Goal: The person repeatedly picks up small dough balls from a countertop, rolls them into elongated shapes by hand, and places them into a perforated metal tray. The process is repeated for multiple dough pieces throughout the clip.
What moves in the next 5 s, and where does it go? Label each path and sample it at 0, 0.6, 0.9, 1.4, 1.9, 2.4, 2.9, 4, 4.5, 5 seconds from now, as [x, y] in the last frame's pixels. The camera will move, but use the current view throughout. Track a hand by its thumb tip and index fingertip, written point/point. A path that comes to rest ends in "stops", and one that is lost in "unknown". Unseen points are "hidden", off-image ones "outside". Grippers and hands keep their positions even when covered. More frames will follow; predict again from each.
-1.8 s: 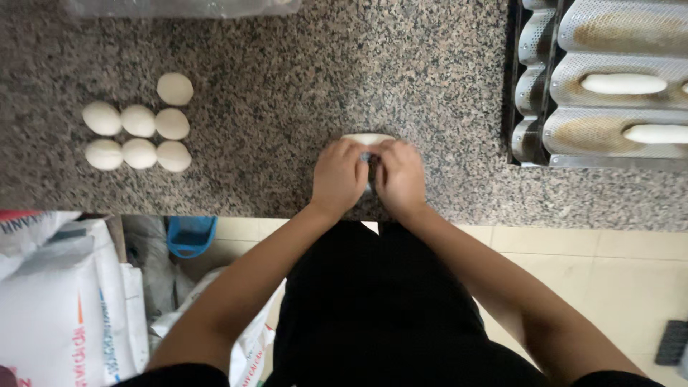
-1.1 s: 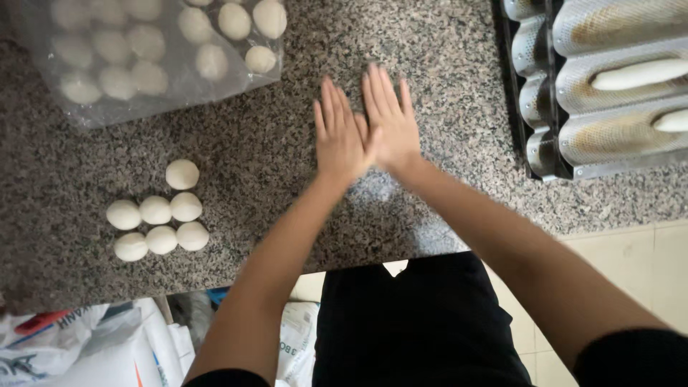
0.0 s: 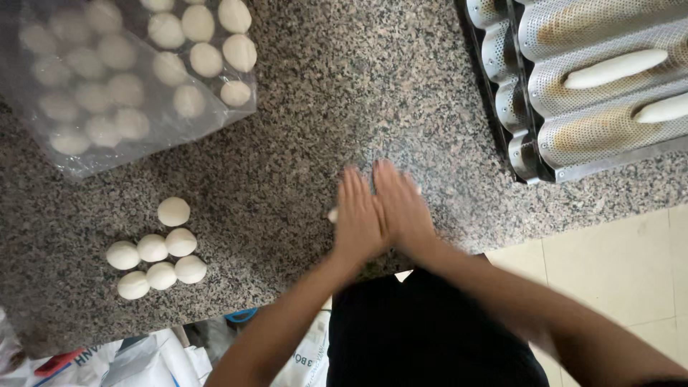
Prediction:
white dough piece: [375, 203] [378, 206] [374, 180] [374, 172] [393, 252] [400, 243] outside outside outside outside
left hand: [383, 197]/[358, 169] [396, 206]/[364, 165] [376, 159]/[348, 130] [383, 139]/[352, 95] [362, 254]/[348, 221] [373, 237]/[377, 227] outside outside outside outside
right hand: [376, 207]/[378, 167] [371, 214]/[377, 165] [379, 143]/[382, 120] [364, 135]/[362, 96] [423, 246]/[434, 198] [426, 238]/[419, 227] outside outside outside outside

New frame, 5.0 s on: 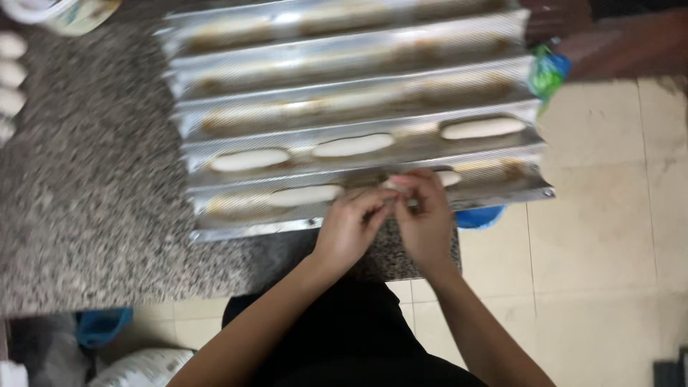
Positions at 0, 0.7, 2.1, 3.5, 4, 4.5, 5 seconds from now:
white dough piece: outside outside outside [19, 222] outside [42, 202] [49, 191]
left hand: [388, 210]/[392, 194] [16, 226]/[2, 212] outside outside/[44, 209] [39, 228]/[82, 225] [57, 199]/[67, 186] [76, 216]/[72, 191]
right hand: [399, 197]/[396, 182] [88, 221]/[86, 216] outside [60, 185]/[77, 202] outside [82, 222]/[65, 212] [94, 217]/[80, 190]

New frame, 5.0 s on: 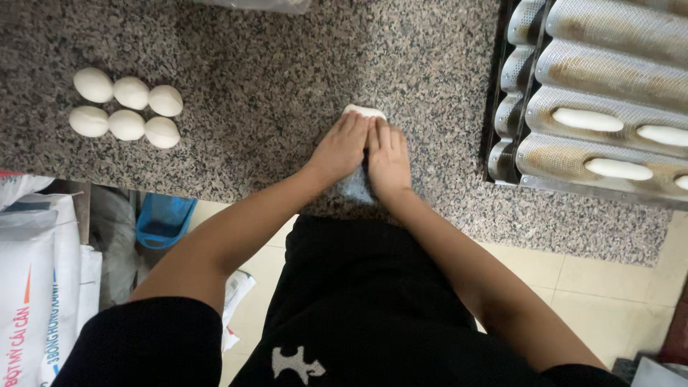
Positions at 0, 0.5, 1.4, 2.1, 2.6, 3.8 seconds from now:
white dough piece: [365, 116] [375, 132] [361, 135] [357, 137] [356, 137] hidden
left hand: [360, 146]/[366, 120] [365, 134]/[373, 111] [350, 166]/[362, 140] [345, 175]/[356, 144] [346, 172]/[354, 141] [356, 126]/[338, 89]
right hand: [376, 152]/[376, 121] [387, 143]/[380, 124] [363, 167]/[368, 144] [360, 173]/[362, 146] [365, 169]/[367, 143] [347, 120]/[363, 93]

